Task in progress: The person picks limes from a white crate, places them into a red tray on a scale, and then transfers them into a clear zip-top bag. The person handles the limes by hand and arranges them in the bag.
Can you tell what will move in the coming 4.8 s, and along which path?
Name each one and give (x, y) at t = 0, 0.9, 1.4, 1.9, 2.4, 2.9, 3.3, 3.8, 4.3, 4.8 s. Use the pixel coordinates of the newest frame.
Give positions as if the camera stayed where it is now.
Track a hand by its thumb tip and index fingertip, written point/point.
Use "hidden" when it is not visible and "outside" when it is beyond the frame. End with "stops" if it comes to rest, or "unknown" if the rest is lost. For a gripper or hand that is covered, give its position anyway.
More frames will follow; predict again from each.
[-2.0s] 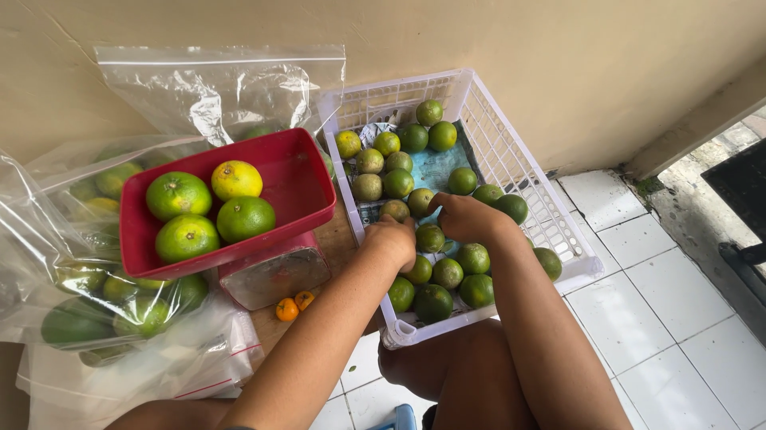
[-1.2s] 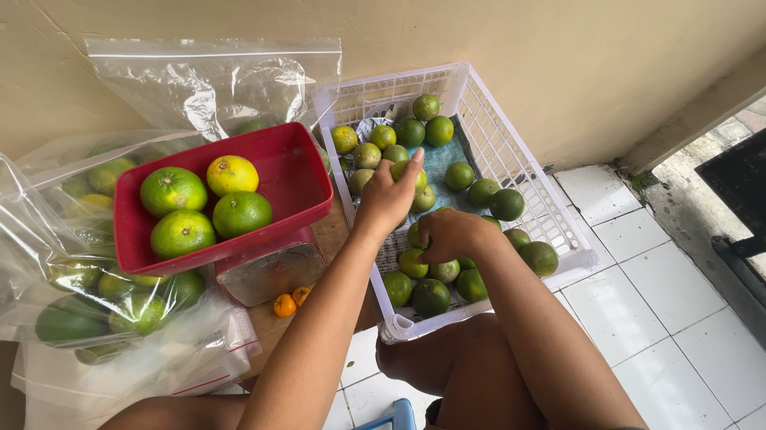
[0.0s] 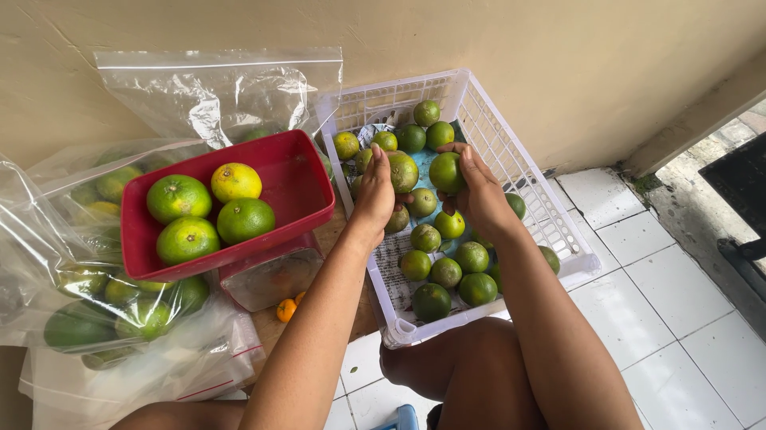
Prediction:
left hand: (373, 143)/(392, 151) (384, 145)/(401, 152) (405, 149)/(400, 152) (422, 180)/(394, 149) (418, 192)/(390, 153) (420, 190)/(405, 147) (417, 187)/(404, 145) (419, 174)/(384, 149) (418, 170)/(399, 150) (385, 145)/(402, 158)
right hand: (468, 150)/(440, 146) (452, 157)/(443, 138) (425, 180)/(444, 142) (429, 167)/(447, 141) (431, 166)/(439, 152) (441, 157)/(440, 148) (470, 146)/(441, 153) (428, 167)/(446, 141) (427, 167)/(439, 158) (449, 155)/(437, 164)

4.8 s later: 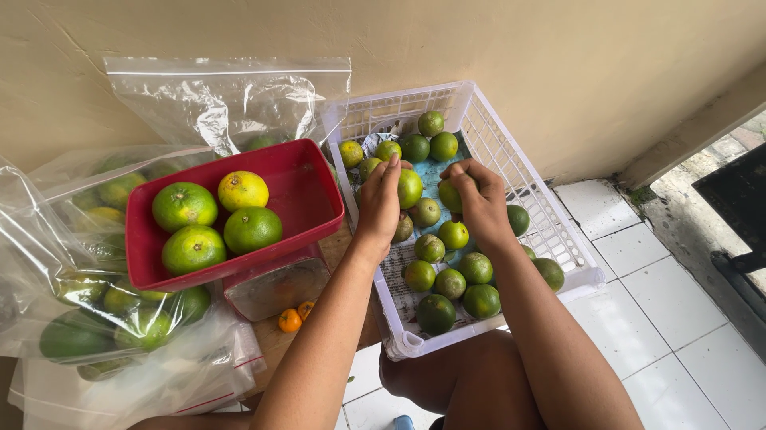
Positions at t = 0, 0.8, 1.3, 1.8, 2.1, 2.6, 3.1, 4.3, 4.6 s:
light green lime: (405, 188) (402, 177) (399, 180) (393, 175) (418, 182) (407, 162) (292, 173) (286, 177) (286, 177)
green lime: (455, 192) (452, 177) (450, 202) (440, 214) stops
left hand: (393, 156)/(409, 169) (424, 181)/(402, 157) (392, 160)/(395, 160) (408, 170)/(390, 159) (427, 176)/(415, 154) (385, 176)/(371, 150) (237, 204)/(225, 176) (330, 240)/(324, 188) (405, 241)/(409, 178)
right hand: (457, 168)/(444, 176) (463, 157)/(447, 152) (427, 196)/(447, 189) (435, 208)/(441, 191) (432, 224)/(424, 153) (383, 191)/(411, 131) (290, 200)/(272, 157) (375, 172)/(376, 145) (435, 205)/(439, 184)

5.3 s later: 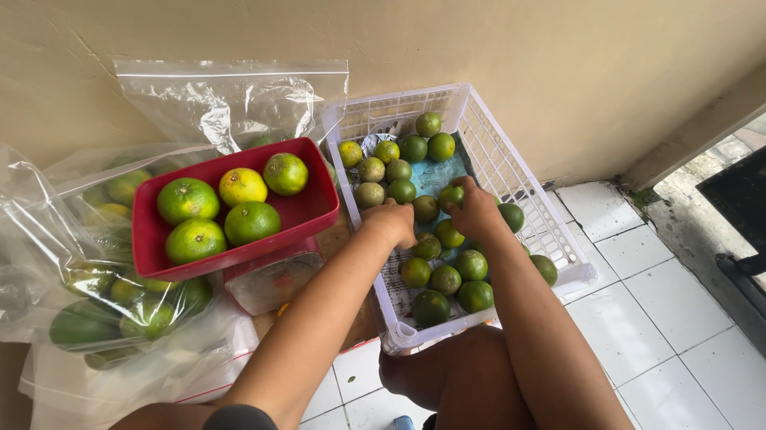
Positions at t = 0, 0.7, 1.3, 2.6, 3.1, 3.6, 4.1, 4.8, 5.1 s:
dark green lime: (413, 148) (413, 148) (413, 148) (413, 148) (413, 148) (413, 148) (400, 144) (394, 170) (386, 162)
large bright green lime: (440, 147) (440, 147) (440, 147) hidden hidden hidden hidden (433, 172) (431, 165)
left hand: (408, 236)/(405, 210) (399, 233)/(399, 205) (391, 227)/(391, 196) (412, 187)/(400, 170) (401, 185)/(396, 168) (400, 183)/(396, 170) (411, 126)/(388, 135) (396, 151)/(393, 159) (409, 150)/(388, 147)
right hand: (448, 204)/(455, 185) (446, 214)/(454, 198) (427, 217)/(437, 198) (439, 178)/(420, 144) (417, 182)/(425, 151) (416, 185)/(421, 151) (419, 168)/(419, 131) (421, 159)/(429, 152) (404, 183)/(426, 143)

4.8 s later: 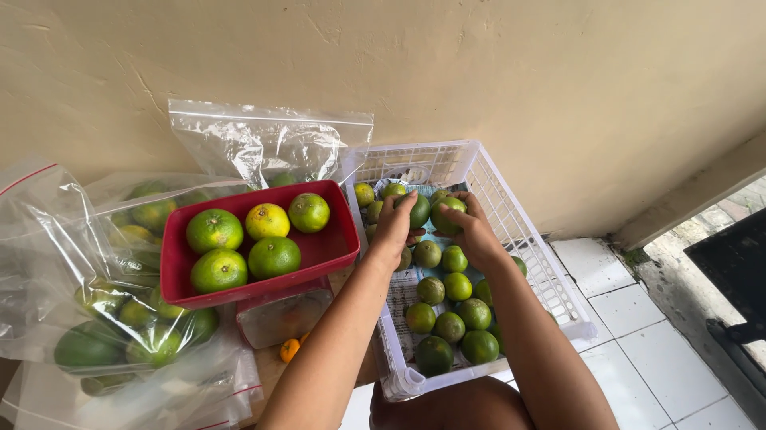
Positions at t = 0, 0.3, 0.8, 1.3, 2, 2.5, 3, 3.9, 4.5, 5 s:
dark green lime: (414, 210) (408, 203) (412, 200) (413, 203) (405, 195) (413, 200) (413, 210) (412, 206) (412, 207) (424, 241)
large bright green lime: (448, 215) (447, 208) (447, 203) (448, 204) (449, 204) (453, 204) (458, 202) (456, 207) (455, 210) (461, 208)
left hand: (416, 192)/(410, 199) (429, 193)/(407, 187) (407, 179)/(410, 184) (398, 178)/(411, 184) (423, 204)/(392, 185) (421, 218)/(414, 178) (436, 200)/(424, 193) (392, 177)/(416, 188) (436, 198)/(419, 191) (436, 255)/(418, 227)
right hand: (440, 202)/(445, 196) (422, 223)/(444, 188) (437, 201)/(452, 187) (437, 200)/(456, 187) (434, 203)/(450, 190) (445, 193)/(452, 184) (447, 197)/(456, 184) (464, 186)/(451, 185) (472, 184)/(447, 189) (459, 187)/(458, 187)

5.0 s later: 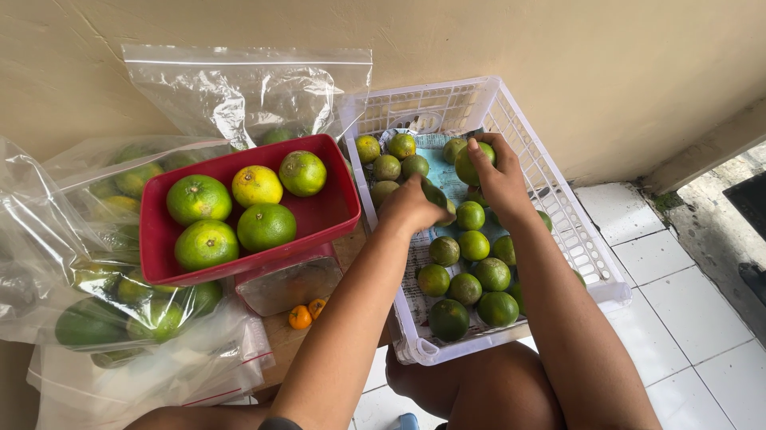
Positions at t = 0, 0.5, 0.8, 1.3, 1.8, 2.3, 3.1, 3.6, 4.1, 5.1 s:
dark green lime: (433, 201) (414, 261) (414, 261) (414, 261) (414, 261) (414, 261) (414, 261) (414, 261) (414, 261) (427, 214)
large bright green lime: (474, 162) (459, 173) (463, 166) (481, 146) (348, 172) (314, 207) stops
left hand: (447, 216)/(426, 186) (446, 190)/(433, 184) (442, 184)/(446, 159) (479, 185)/(485, 141) (240, 198)/(238, 173) (265, 216)/(266, 194) (297, 219)/(294, 196) (318, 214)/(320, 196) (420, 264)/(437, 244) (438, 245)/(427, 223)
right hand: (472, 139)/(470, 138) (446, 152)/(456, 151) (451, 146)/(459, 147) (467, 140)/(468, 124) (326, 201)/(344, 143) (291, 199)/(302, 190) (313, 203)/(318, 189) (375, 169)/(376, 165) (429, 211)/(425, 203) (451, 249)/(446, 221)

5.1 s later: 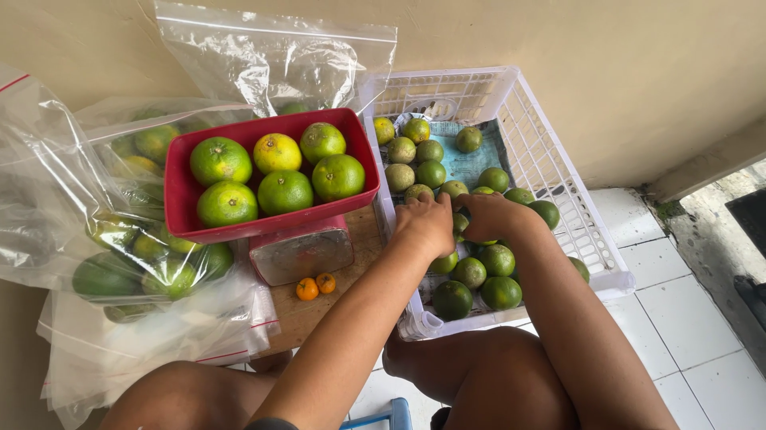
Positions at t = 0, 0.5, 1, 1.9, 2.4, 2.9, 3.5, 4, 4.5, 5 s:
dark green lime: (437, 192) (451, 168) (434, 159) (433, 158) (436, 159) (437, 161) (447, 171) (448, 170) (437, 174) (433, 175)
small olive-green lime: (454, 192) (453, 197) (452, 202) (465, 175) (482, 166) (478, 174) (477, 174) (478, 170) hidden hidden
left hand: (448, 230)/(438, 207) (464, 177)/(443, 151) (430, 145)/(426, 137) (454, 145)/(433, 134) (451, 146)/(438, 131) (448, 140)/(444, 136) (464, 158)/(454, 154) (448, 150)/(450, 149) (459, 186)/(450, 174) (448, 213)/(438, 191)
right hand: (459, 235)/(455, 208) (457, 210)/(464, 188) (448, 216)/(460, 189) (470, 178)/(461, 148) (475, 152)/(471, 149) (490, 140)/(463, 157) (466, 155)/(463, 159) (468, 149)/(467, 154) (465, 187)/(463, 177) (458, 213)/(468, 197)

